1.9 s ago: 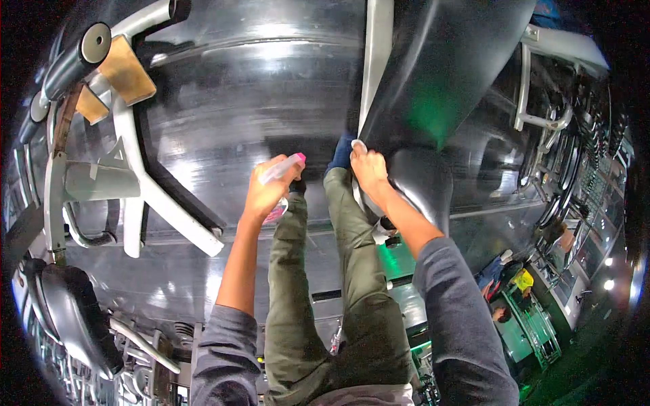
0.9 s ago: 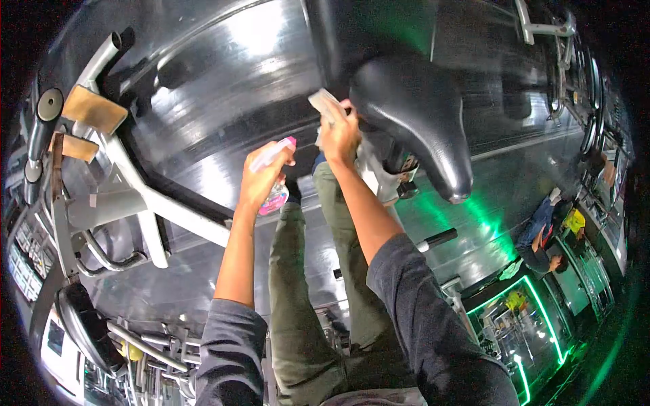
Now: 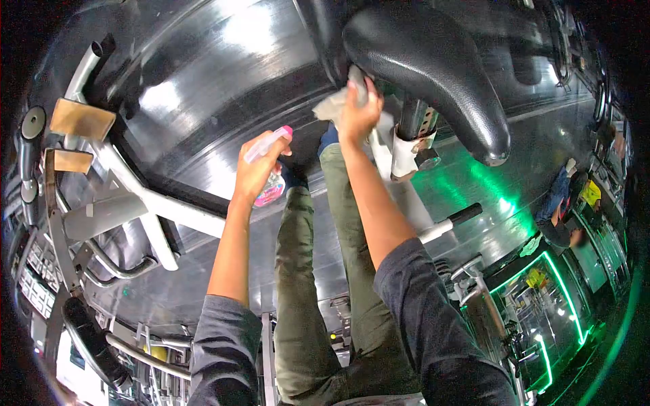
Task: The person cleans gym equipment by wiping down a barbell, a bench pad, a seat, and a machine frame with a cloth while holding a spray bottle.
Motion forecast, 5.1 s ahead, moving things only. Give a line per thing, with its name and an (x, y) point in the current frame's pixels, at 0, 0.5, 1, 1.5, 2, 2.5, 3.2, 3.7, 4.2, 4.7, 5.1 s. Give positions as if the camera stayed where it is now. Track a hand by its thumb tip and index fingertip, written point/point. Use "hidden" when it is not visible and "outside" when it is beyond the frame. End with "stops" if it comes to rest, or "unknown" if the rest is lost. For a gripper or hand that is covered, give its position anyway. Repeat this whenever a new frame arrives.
clear spray bottle with pink nozzle: (268, 170) (273, 173) (344, 130) (390, 61) (393, 84) (384, 77) (389, 77) (279, 140) (273, 166) (298, 147) (340, 121)
off-white cleaning cloth: (340, 99) (345, 138) (513, 137) (517, 57) (447, 32) (447, 21) (427, 3) (353, 13) (356, 72) (415, 56) (463, 41)
left hand: (287, 136)/(288, 148) (294, 134)/(294, 147) (359, 31)/(357, 73) outside/(402, 17) outside/(396, 31) outside/(390, 34) outside/(400, 32) (235, 61)/(276, 87) (236, 88)/(282, 108) (290, 71)/(313, 98) (354, 37)/(363, 71)
right hand: (351, 84)/(367, 79) (347, 120)/(356, 114) (510, 121)/(500, 86) (514, 36)/(501, 26) (434, 11)/(428, 13) (432, 4)/(427, 0) outside (350, 10)/(361, 12) (367, 77)/(365, 65) (439, 66)/(411, 58) (460, 45)/(440, 31)

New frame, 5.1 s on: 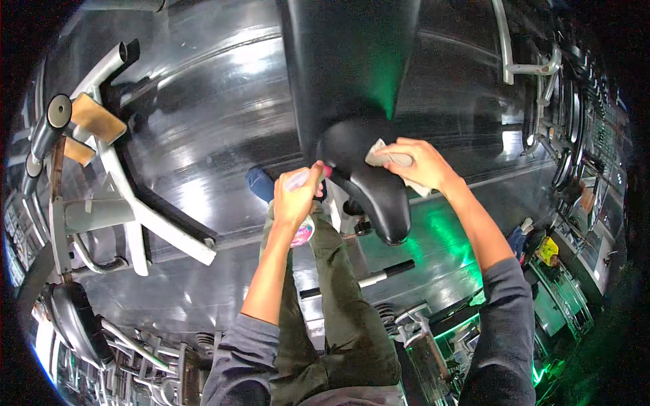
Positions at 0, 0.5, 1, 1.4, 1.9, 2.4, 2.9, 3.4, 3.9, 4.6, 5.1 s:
clear spray bottle with pink nozzle: (301, 213) (314, 205) (345, 196) (334, 192) (331, 191) (332, 191) (339, 197) (298, 237) (285, 249) (316, 243) (354, 226)
off-white cleaning cloth: (394, 162) (359, 175) (396, 169) (402, 171) (410, 161) (403, 168) (393, 201) (366, 204) (370, 228) (400, 230) (406, 174)
left hand: (319, 163)/(321, 180) (331, 154)/(336, 175) (363, 143)/(367, 167) (346, 137)/(351, 169) (337, 135)/(344, 166) (339, 133)/(347, 165) (343, 145)/(353, 174) (276, 193)/(300, 208) (277, 200)/(298, 215) (325, 197)/(333, 215) (367, 183)/(367, 200)
right hand: (390, 166)/(380, 153) (365, 183)/(354, 175) (405, 178)/(393, 163) (405, 182)/(399, 165) (410, 160)/(411, 151) (402, 175)/(404, 164) (394, 213)/(390, 197) (373, 212)/(362, 200) (374, 242)/(369, 226) (395, 241)/(398, 224) (409, 172)/(403, 164)

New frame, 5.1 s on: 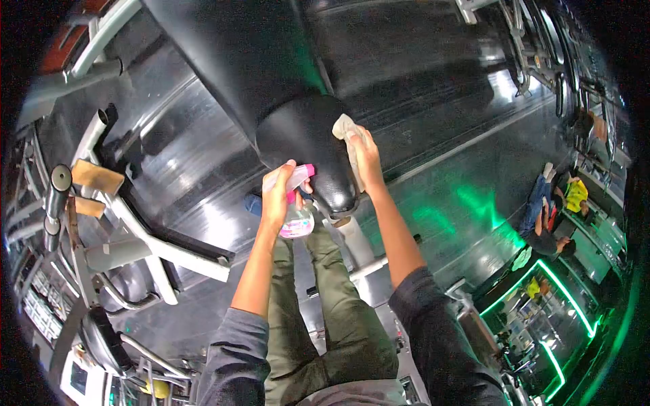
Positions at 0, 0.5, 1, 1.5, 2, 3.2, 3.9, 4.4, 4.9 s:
clear spray bottle with pink nozzle: (294, 206) (298, 204) (292, 212) (271, 271) (293, 237) (283, 235) (266, 243) (292, 238) (284, 230)
off-white cleaning cloth: (348, 140) (353, 176) (351, 209) (334, 268) (328, 254) (334, 212) (305, 194) (329, 235) (315, 211)
left hand: (290, 160)/(305, 178) (282, 160)/(297, 177) (286, 169)/(301, 184) (281, 249)/(284, 257) (312, 220)/(300, 224) (290, 211)/(290, 220) (271, 219)/(272, 226) (309, 229)/(299, 231) (300, 220)/(291, 224)
right hand: (349, 137)/(344, 131) (355, 170)/(353, 158) (352, 205)/(354, 189) (337, 261)/(342, 248) (337, 246)/(337, 238) (340, 187)/(353, 179) (310, 201)/(309, 189) (323, 236)/(331, 227) (310, 210)/(322, 207)

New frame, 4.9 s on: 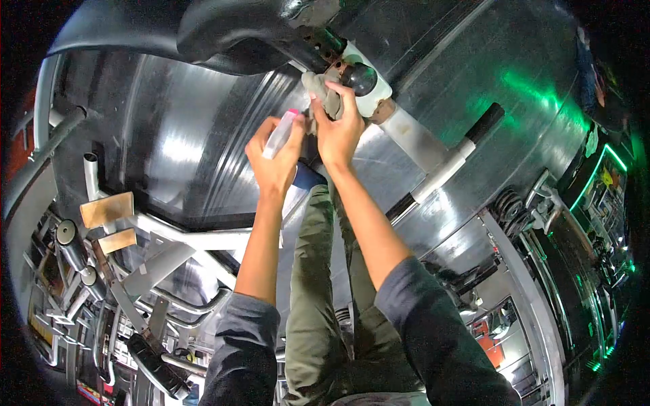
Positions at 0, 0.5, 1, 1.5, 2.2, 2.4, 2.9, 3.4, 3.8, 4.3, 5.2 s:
clear spray bottle with pink nozzle: (282, 144) (286, 149) (304, 135) (317, 129) (320, 131) (318, 140) (304, 163) (293, 176) (297, 219) (355, 243) (477, 187)
off-white cleaning cloth: (321, 96) (346, 112) (377, 80) (353, 35) (375, 107) (361, 110) (378, 118) (377, 118) (370, 177) (459, 190) (509, 151)
left hand: (299, 117)/(292, 132) (296, 108)/(295, 130) (319, 96)/(316, 115) (333, 94)/(327, 112) (333, 97)/(330, 111) (332, 106)/(330, 119) (322, 128)/(318, 144) (317, 144)/(312, 156) (314, 186)/(314, 198) (376, 205)/(374, 218) (484, 146)/(475, 157)
right hand: (313, 98)/(330, 85) (340, 102)/(356, 97) (371, 70)/(381, 62) (353, 35)/(351, 28) (372, 105)/(385, 97) (359, 103)/(373, 95) (386, 106)/(394, 106) (386, 109)/(395, 114) (375, 160)/(384, 154) (465, 180)/(469, 170) (510, 144)/(509, 134)

